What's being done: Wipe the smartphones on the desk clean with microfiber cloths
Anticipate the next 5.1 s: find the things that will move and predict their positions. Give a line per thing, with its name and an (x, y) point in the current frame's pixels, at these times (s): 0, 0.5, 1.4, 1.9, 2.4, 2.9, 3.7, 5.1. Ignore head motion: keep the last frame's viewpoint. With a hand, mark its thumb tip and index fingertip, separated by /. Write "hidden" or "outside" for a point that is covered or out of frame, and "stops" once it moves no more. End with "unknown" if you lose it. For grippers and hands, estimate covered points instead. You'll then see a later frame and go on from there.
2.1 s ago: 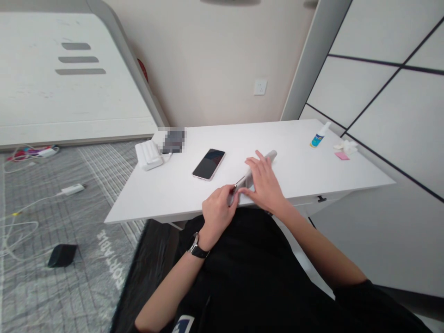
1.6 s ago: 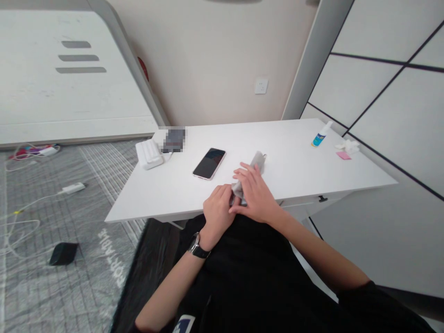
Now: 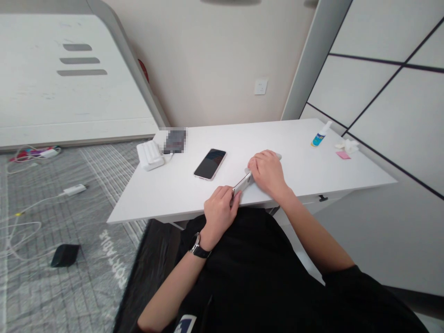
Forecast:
gray microfiber cloth: (262, 167) (255, 166) (256, 167) (246, 176) (244, 178) (246, 181) (244, 180) (251, 169)
right hand: (251, 162)/(247, 171) (239, 171)/(236, 178) (237, 172)/(236, 177) (230, 184)/(228, 183) (227, 188)/(226, 187) (236, 178)/(236, 181) (228, 185)/(227, 185) (247, 159)/(243, 169)

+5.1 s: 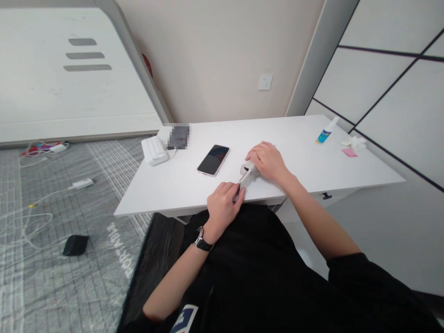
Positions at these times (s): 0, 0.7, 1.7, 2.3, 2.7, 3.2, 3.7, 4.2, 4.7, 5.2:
silver smartphone: (248, 174) (252, 172) (247, 173) (248, 175) (247, 177) (250, 171) (249, 172) (247, 173) (247, 172) (253, 165)
gray microfiber cloth: (255, 166) (249, 171) (253, 166) (251, 166) (252, 166) (246, 172) (247, 170) (256, 162) (254, 166) (260, 159)
left hand: (243, 189)/(239, 194) (242, 190)/(238, 195) (242, 189)/(240, 193) (242, 189)/(239, 196) (242, 189)/(239, 195) (241, 190)/(238, 194) (242, 190)/(239, 194) (242, 189)/(239, 195) (242, 187)/(240, 193) (258, 163)/(255, 168)
right hand: (250, 155)/(246, 165) (236, 176)/(233, 181) (250, 157)/(245, 165) (241, 166)/(235, 172) (242, 165)/(237, 171) (236, 175)/(230, 179) (240, 167)/(234, 173) (248, 156)/(242, 162) (250, 153)/(244, 163) (265, 142)/(251, 155)

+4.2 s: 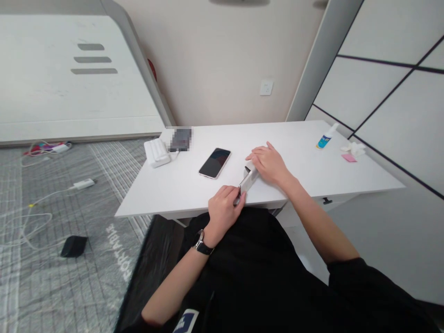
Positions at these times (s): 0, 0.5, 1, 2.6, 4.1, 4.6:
silver smartphone: (248, 176) (248, 175) (254, 169) (254, 173) (253, 174) (257, 169)
gray microfiber cloth: (257, 166) (255, 170) (262, 163) (264, 161) (271, 160) (263, 159)
left hand: (243, 192)/(240, 198) (243, 190)/(241, 196) (260, 166)/(256, 172) (258, 179)/(258, 181) (258, 182)/(256, 188) (258, 180)/(256, 184)
right hand: (249, 159)/(243, 165) (252, 157)/(245, 166) (267, 147)/(252, 159) (247, 168)/(239, 161) (250, 164)/(242, 159) (248, 160)/(249, 149)

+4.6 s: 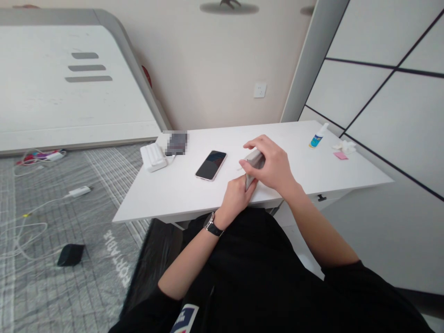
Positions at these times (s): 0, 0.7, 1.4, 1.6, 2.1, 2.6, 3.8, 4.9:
silver smartphone: (253, 170) (253, 169) (262, 172) (261, 176) (262, 178) (261, 171) stops
gray microfiber cloth: (257, 160) (258, 160) (269, 163) (264, 165) (274, 170) (257, 175) (254, 172) (259, 165)
left hand: (254, 180)/(252, 184) (254, 180)/(252, 185) (256, 184)/(261, 174) (255, 184)/(259, 177) (254, 186)/(258, 182) (251, 179)/(250, 185) stops
right hand: (243, 161)/(243, 151) (243, 160)/(249, 154) (281, 151)/(271, 155) (267, 160)/(260, 165) (252, 180)/(248, 169) (248, 180)/(236, 168) (245, 174)/(237, 158) (246, 173)/(239, 173)

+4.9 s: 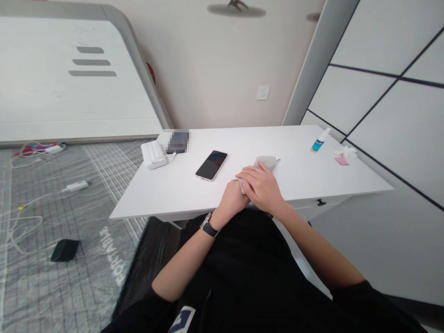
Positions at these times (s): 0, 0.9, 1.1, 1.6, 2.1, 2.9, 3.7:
gray microfiber cloth: (259, 168) (254, 173) (265, 168) (254, 170) (255, 174) (249, 176) (255, 174)
right hand: (247, 176)/(239, 176) (251, 171)/(242, 167) (253, 170)/(244, 167) (246, 177)/(236, 172) (251, 172)/(241, 167) stops

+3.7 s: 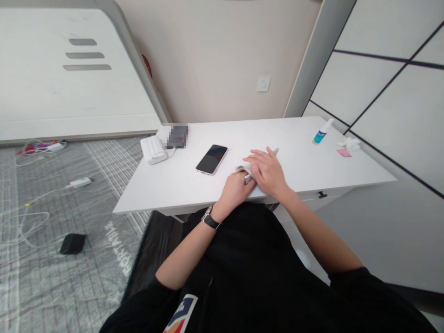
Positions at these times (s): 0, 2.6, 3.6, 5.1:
silver smartphone: (259, 168) (241, 171) (248, 157) (249, 166)
gray microfiber cloth: (255, 166) (260, 157) (258, 159) (246, 160)
left hand: (254, 179)/(254, 180) (235, 160)/(246, 167) (252, 165)/(248, 174) (248, 171)/(250, 171)
right hand: (252, 165)/(242, 162) (247, 172)/(243, 151) (263, 155)/(256, 165) (247, 162)/(237, 160)

